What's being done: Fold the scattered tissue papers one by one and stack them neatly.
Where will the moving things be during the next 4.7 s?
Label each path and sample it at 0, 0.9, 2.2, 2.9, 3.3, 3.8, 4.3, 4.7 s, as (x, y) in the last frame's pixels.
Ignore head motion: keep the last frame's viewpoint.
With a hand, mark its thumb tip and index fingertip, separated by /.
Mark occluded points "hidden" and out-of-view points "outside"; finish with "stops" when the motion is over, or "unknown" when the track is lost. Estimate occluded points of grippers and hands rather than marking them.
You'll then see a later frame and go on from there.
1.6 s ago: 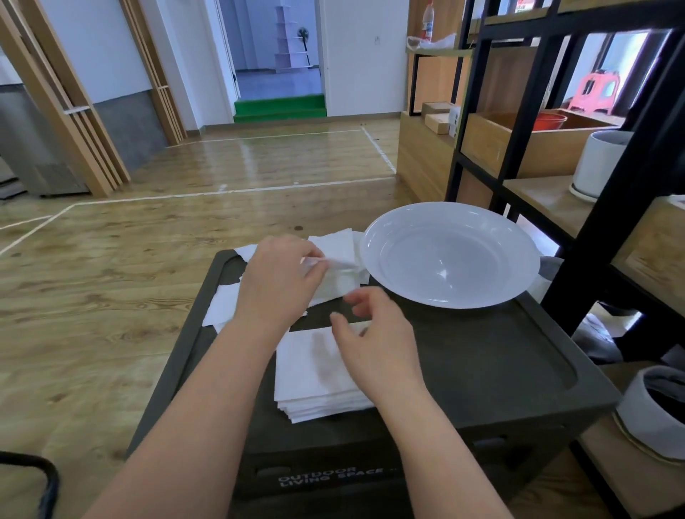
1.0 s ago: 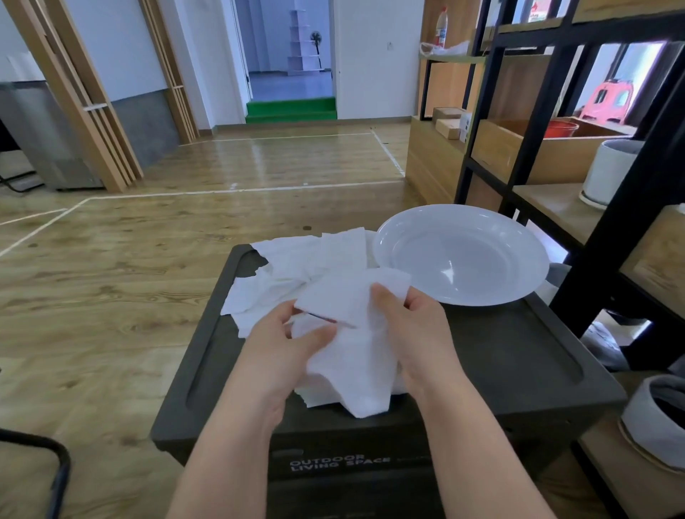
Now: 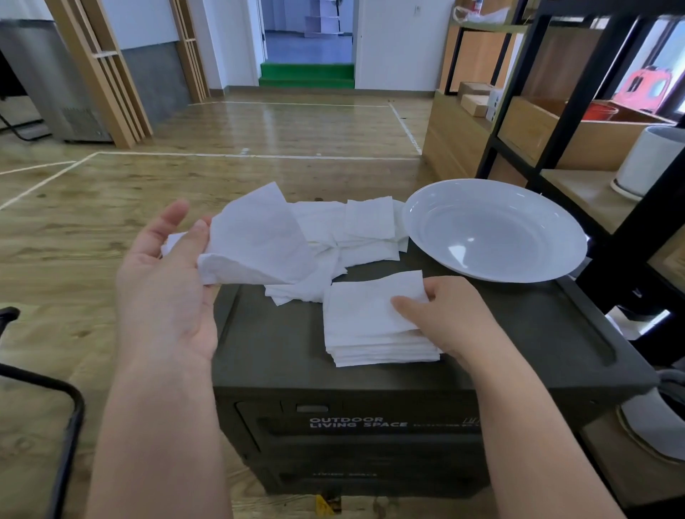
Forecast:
white tissue: (372, 305) (374, 327) hidden hidden hidden hidden hidden hidden
white tissue: (248, 242) (376, 272) (372, 308) (372, 308) (372, 308) hidden hidden hidden
white tissue: hidden (274, 253) (275, 248) (347, 263) (380, 259) (377, 304) (354, 310) (354, 310)
left hand: (203, 226)/(186, 205) (364, 270)/(354, 253) (279, 262)/(260, 243) (340, 246)/(356, 242) (339, 225)/(338, 250) (338, 283)/(323, 303) (303, 272)/(287, 297) (295, 288)/(269, 266)
right hand: (395, 294)/(396, 307) (396, 250)/(388, 268) (353, 304)/(354, 289) (358, 268)/(372, 227) (417, 238)/(423, 282) (408, 277)/(414, 282) (371, 284)/(387, 259) (358, 306)/(358, 287)

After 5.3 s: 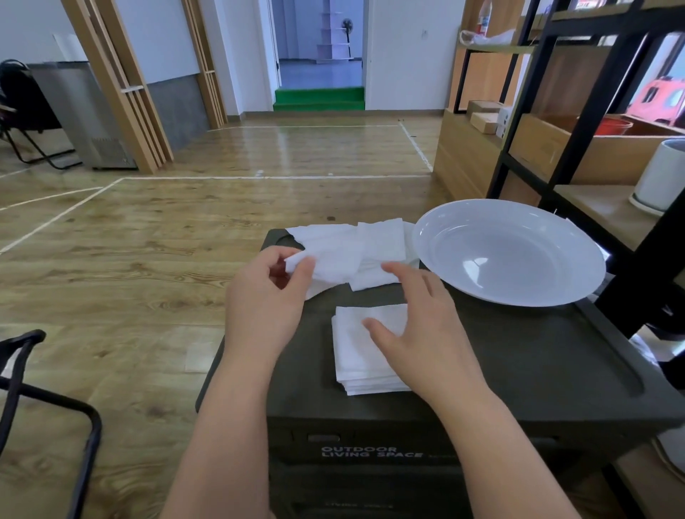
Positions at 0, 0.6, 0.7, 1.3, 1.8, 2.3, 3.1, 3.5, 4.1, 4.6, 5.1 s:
white tissue: (334, 262) (414, 271) (425, 279) (385, 269) (381, 320) (382, 330) (381, 349) hidden hidden hidden hidden
white tissue: (319, 263) (321, 261) (286, 261) (281, 299) (281, 299) (281, 299) (377, 295) (389, 303) (395, 331) (392, 334) (380, 336)
left hand: (311, 257)/(312, 259) (287, 265)/(284, 276) (272, 272)/(264, 288) (370, 264)/(380, 289) (356, 304)/(338, 324) (331, 311)/(310, 320) (375, 296)/(375, 306) (345, 270)/(352, 308) (342, 283)/(338, 320) (346, 297)/(335, 320) (347, 306)/(327, 317)
right hand: (362, 316)/(374, 261) (442, 257)/(424, 277) (445, 256)/(423, 270) (406, 267)/(394, 280) (409, 309)/(407, 299) (413, 316)/(439, 303) (362, 311)/(396, 231) (413, 289)/(407, 290) (418, 305)/(432, 328) (419, 309)/(432, 332) (389, 314)/(392, 303)

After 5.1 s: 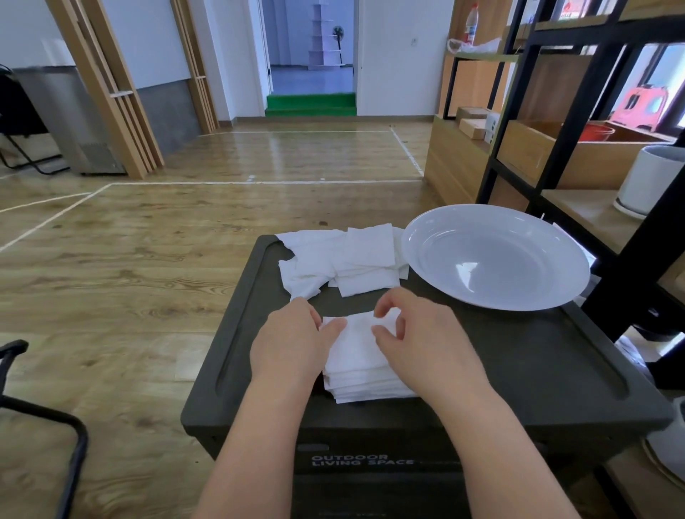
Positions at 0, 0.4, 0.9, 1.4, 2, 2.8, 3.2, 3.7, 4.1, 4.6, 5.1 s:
white tissue: (303, 278) (301, 282) (361, 266) (393, 287) (363, 280) (320, 247) (340, 264) (383, 283) (383, 274) (388, 313) (378, 304)
left hand: (337, 312)/(317, 324) (303, 296)/(287, 299) (321, 257)/(327, 272) (334, 270)/(342, 301) (332, 248)/(340, 247) (279, 232)/(309, 227) (286, 227)/(316, 224) (339, 266)/(341, 237) (329, 263)/(329, 208) (355, 270)/(360, 269) (332, 269)/(347, 287)
right hand: (378, 320)/(381, 309) (369, 338)/(365, 331) (367, 306)/(398, 250) (400, 288)/(398, 259) (399, 274)/(385, 277) (387, 303)/(396, 286) (383, 289)/(383, 249) (416, 265)/(411, 258) (420, 274)/(409, 263) (433, 268)/(414, 248) (409, 275)/(423, 313)

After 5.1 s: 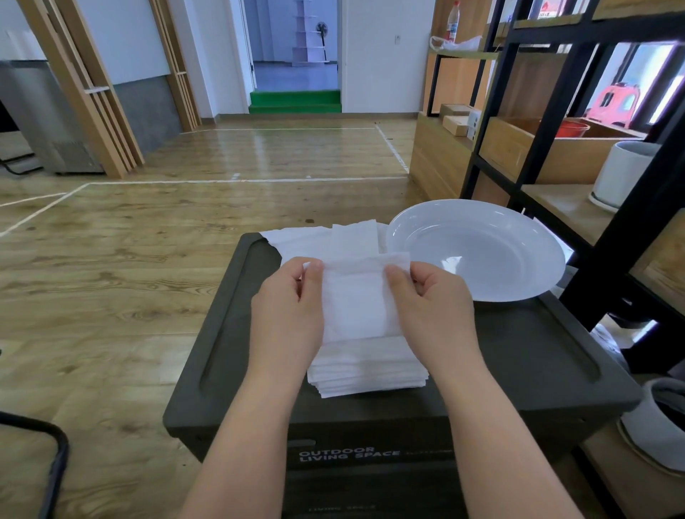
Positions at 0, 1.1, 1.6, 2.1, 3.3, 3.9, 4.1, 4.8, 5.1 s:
white tissue: (359, 297) (361, 334) (377, 342) (377, 342) (377, 342) (377, 342) hidden hidden hidden
white tissue: hidden hidden hidden (382, 244) (372, 295) (355, 312) (359, 329) (404, 347) (404, 347)
white tissue: (355, 238) (355, 238) (355, 238) (380, 232) (334, 332) (196, 256) (203, 256) (346, 334) (357, 313)
left hand: (314, 265)/(330, 282) (329, 307)/(308, 337) (341, 260)/(320, 274) (361, 237)/(360, 250) (329, 322)/(312, 300) (193, 266)/(201, 262) (199, 265)/(193, 259) (322, 315)/(343, 307) (311, 298)/(308, 284)
right hand: (391, 269)/(404, 306) (397, 311)/(416, 341) (394, 316)/(407, 320) (389, 315)/(404, 317) (380, 289)/(365, 280) (393, 304)/(384, 300) (398, 315)/(389, 316) (380, 281)/(374, 274) (396, 282)/(394, 287)

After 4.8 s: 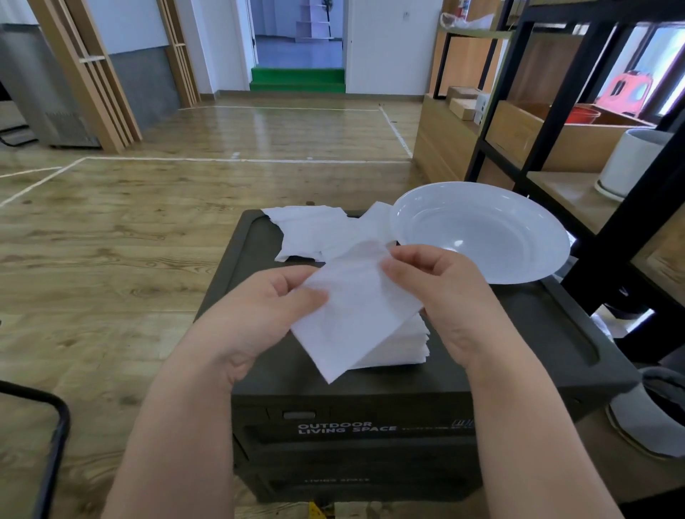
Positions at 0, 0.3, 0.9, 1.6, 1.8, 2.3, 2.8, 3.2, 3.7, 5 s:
white tissue: (351, 308) (361, 289) (363, 309) (365, 310) (365, 310) (365, 310) hidden hidden hidden hidden
white tissue: (351, 235) (351, 235) (351, 235) (367, 242) (365, 230) (369, 264) (365, 299) (363, 312) (360, 309) hidden
white tissue: hidden hidden hidden hidden (358, 254) (358, 254) (358, 254) (358, 254) (364, 249) (367, 299)
left hand: (326, 291)/(347, 282) (314, 274)/(312, 260) (329, 300)/(313, 287) (339, 250)/(339, 256) (332, 231)/(339, 239) (322, 241)/(339, 276) (324, 281)/(315, 311) (332, 292)/(317, 301) (343, 259)/(346, 263) (320, 275)/(320, 289)
right hand: (385, 258)/(379, 251) (400, 261)/(399, 265) (400, 297)/(409, 306) (397, 264)/(402, 264) (404, 253)/(413, 242) (398, 250)/(382, 259) (395, 283)/(416, 308) (391, 305)/(412, 312) (392, 293)/(422, 283) (394, 282)/(409, 301)

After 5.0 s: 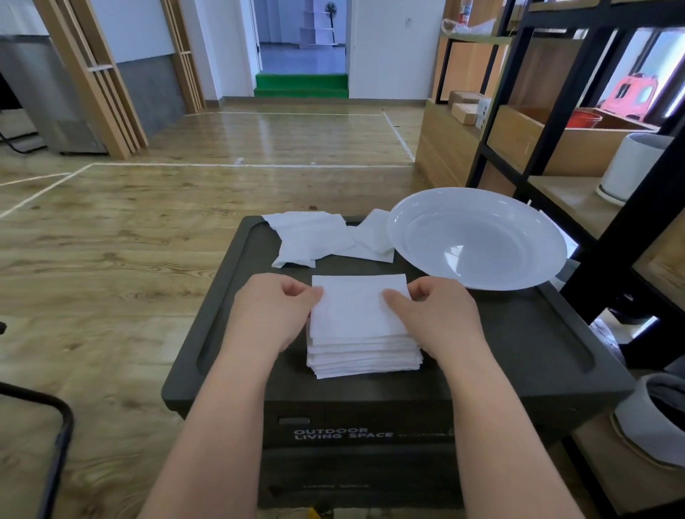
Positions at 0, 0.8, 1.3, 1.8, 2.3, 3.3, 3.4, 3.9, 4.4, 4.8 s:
white tissue: (360, 306) (375, 306) (375, 306) (375, 306) hidden hidden hidden hidden hidden hidden
white tissue: (375, 230) (383, 224) (383, 224) (391, 240) (360, 289) (361, 317) (361, 317) (361, 317) (361, 317) hidden
white tissue: (359, 247) (359, 247) (359, 247) (359, 247) (359, 247) (378, 243) (382, 248) (385, 244) (373, 290) (357, 305)
left hand: (315, 282)/(315, 295) (386, 250)/(377, 236) (386, 240)/(378, 236) (358, 219)/(362, 221) (305, 256)/(309, 259) (366, 242)/(364, 240) (369, 244)/(368, 244) (385, 239)/(378, 227) (327, 263)/(306, 306) (309, 279)/(299, 316)
right hand: (388, 289)/(404, 307) (387, 276)/(412, 260) (394, 268)/(413, 255) (403, 270)/(427, 242) (392, 261)/(394, 296) (403, 270)/(411, 282) (406, 270)/(415, 279) (401, 240)/(393, 245) (401, 268)/(410, 303) (397, 282)/(397, 302)

